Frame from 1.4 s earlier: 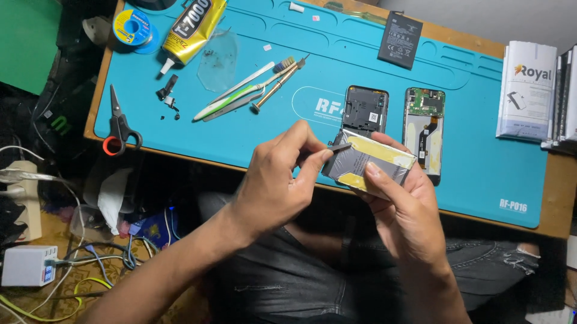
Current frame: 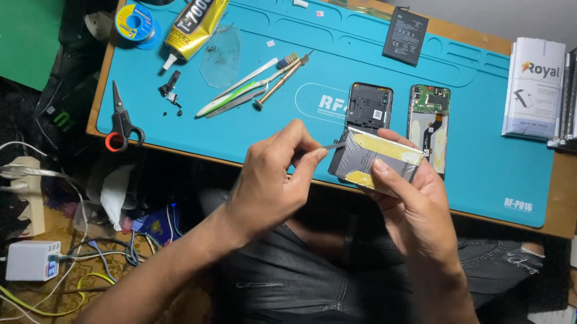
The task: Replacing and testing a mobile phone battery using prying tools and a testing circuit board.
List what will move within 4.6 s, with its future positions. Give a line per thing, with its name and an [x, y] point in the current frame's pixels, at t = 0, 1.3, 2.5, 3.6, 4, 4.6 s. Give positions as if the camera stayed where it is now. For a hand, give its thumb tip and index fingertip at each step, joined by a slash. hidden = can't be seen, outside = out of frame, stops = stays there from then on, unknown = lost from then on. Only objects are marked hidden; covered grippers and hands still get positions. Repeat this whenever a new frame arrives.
silver phone battery with yellow adhesive: [377, 162] [382, 159] [372, 162] [361, 162] [355, 152] [357, 157]
flat metal prying tool: [330, 147] [341, 161] [333, 147] [226, 72] stops
left hand: [321, 153]/[310, 157] [332, 171]/[324, 172] [324, 155]/[316, 160] [356, 148]/[348, 125] [353, 144]/[352, 124] [355, 152]/[357, 138]
right hand: [380, 168]/[381, 132] [391, 161]/[397, 134] [385, 166]/[391, 149] [372, 165]/[375, 147] [371, 165]/[378, 152] [363, 174]/[364, 149]

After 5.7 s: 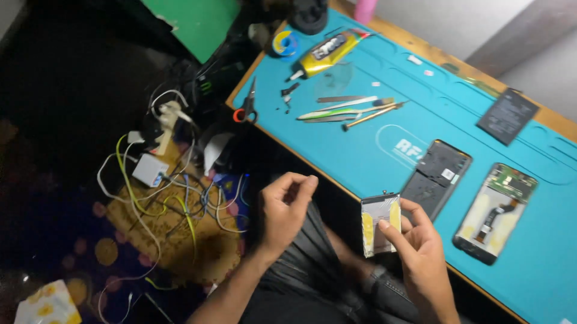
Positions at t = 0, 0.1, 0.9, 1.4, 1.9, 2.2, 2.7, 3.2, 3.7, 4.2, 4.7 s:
silver phone battery with yellow adhesive: [380, 224] [355, 225] [322, 200] [356, 207] [391, 255] [425, 233] [442, 202] [440, 200] [437, 213] [444, 225] [441, 204]
blue testing circuit board with USB cable: hidden hidden [216, 188] [122, 170] [142, 125] [393, 167] [427, 145] [428, 142] [430, 147] [433, 164] [419, 153]
left hand: [313, 182]/[315, 189] [266, 185]/[269, 190] [221, 193]/[216, 193] [121, 189]/[118, 181] [140, 151]/[133, 120] [395, 180]/[401, 163] [448, 163]/[441, 145] [443, 160]/[437, 145] [448, 167]/[443, 150] [444, 184]/[445, 167] [420, 164]/[424, 142]
right hand: [385, 228]/[386, 202] [358, 229]/[359, 202] [325, 203]/[331, 184] [366, 209]/[367, 187] [400, 251]/[405, 231] [430, 224]/[440, 207] [446, 193]/[447, 178] [449, 193]/[444, 177] [454, 205]/[452, 188] [449, 194]/[447, 195] [456, 174]/[447, 177]

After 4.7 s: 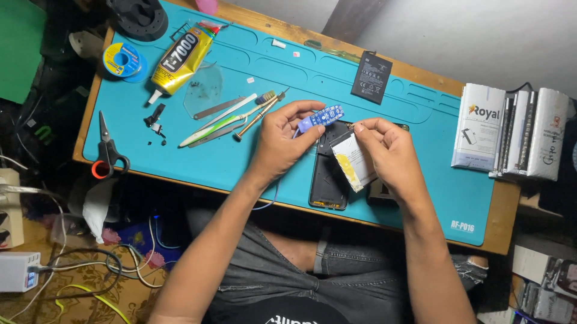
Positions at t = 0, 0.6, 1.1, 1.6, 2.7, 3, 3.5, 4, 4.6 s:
left hand: [326, 129]/[323, 104] [328, 132]/[331, 108] [330, 132]/[333, 107] [330, 132]/[334, 107] [329, 133]/[331, 107] [329, 135]/[329, 110] [324, 135]/[330, 111] [310, 138]/[329, 112] [310, 138]/[330, 112]

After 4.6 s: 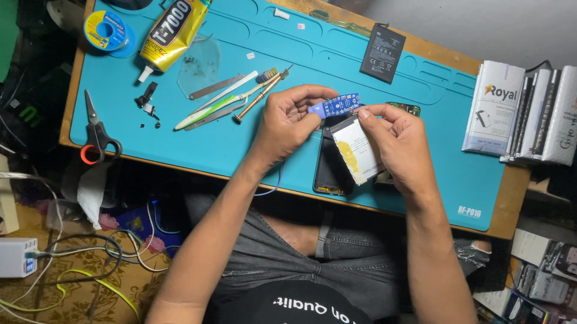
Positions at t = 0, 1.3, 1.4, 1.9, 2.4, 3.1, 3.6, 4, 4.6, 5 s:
silver phone battery with yellow adhesive: [356, 150] [356, 153] [355, 153] [355, 152] [396, 154] [364, 160] [353, 156] [357, 162] [349, 163] [347, 165]
blue testing circuit board with USB cable: [337, 106] [337, 107] [337, 107] [338, 107] [338, 106] [338, 102] [338, 102] [338, 114] [339, 121] [341, 122]
left hand: [315, 120]/[338, 92] [315, 119]/[340, 92] [315, 119]/[339, 91] [315, 121]/[339, 92] [315, 120]/[339, 91] [328, 118]/[336, 89] [339, 120]/[337, 86] [339, 130]/[336, 97] [327, 131]/[336, 108] [328, 134]/[337, 113]
right hand: [364, 115]/[357, 115] [361, 119]/[355, 117] [361, 118]/[355, 117] [363, 118]/[356, 117] [415, 112]/[382, 120] [362, 136]/[359, 131] [342, 134]/[345, 128] [339, 143]/[342, 137] [340, 140]/[340, 136] [340, 138]/[340, 136]

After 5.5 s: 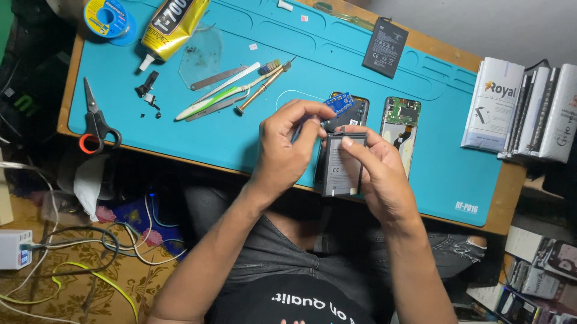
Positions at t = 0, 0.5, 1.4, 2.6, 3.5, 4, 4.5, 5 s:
silver phone battery with yellow adhesive: [344, 165] [361, 159] [389, 190] [368, 178] [366, 177] [366, 177] [368, 182] [368, 184]
blue testing circuit board with USB cable: [336, 105] [346, 114] [352, 115] [346, 142] [346, 143] stops
left hand: [315, 122]/[333, 117] [341, 131]/[344, 126] [336, 131]/[351, 126] [337, 146]/[356, 130] [336, 146]/[355, 130] [337, 147]/[356, 130] [337, 149]/[357, 132] [335, 149]/[355, 135]
right hand: [346, 141]/[342, 132] [355, 148]/[357, 128] [395, 152]/[367, 141] [371, 146]/[370, 141] [368, 144]/[363, 137] [364, 145]/[359, 138] [363, 148]/[359, 142] [365, 151]/[362, 146]

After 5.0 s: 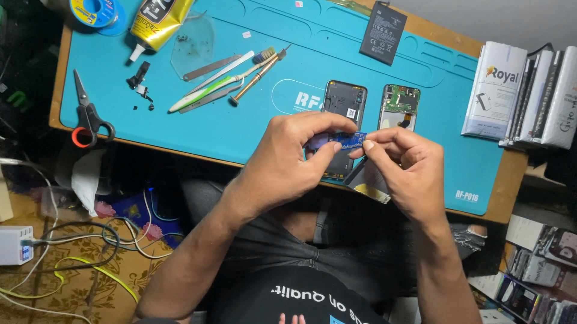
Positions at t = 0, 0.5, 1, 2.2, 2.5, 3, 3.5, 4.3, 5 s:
silver phone battery with yellow adhesive: [369, 178] [365, 181] [369, 184] [231, 189] [220, 157] [270, 169] stops
blue testing circuit board with USB cable: [344, 141] [340, 139] [345, 139] outside [330, 75] [319, 112] [322, 116] [318, 118] [318, 120]
left hand: [334, 144]/[354, 129] [330, 142]/[349, 126] [338, 147]/[354, 122] [208, 176]/[217, 162] [212, 148]/[208, 127] [273, 160]/[273, 140] [272, 158]/[280, 139] [270, 158]/[276, 140] [273, 159]/[272, 139]
right hand: [366, 145]/[363, 140] [364, 143]/[357, 137] [369, 145]/[361, 139] [441, 26]/outside [328, 101]/[336, 60] [321, 132]/[328, 100] [325, 135]/[333, 101] [321, 144]/[325, 102] [317, 148]/[325, 104]

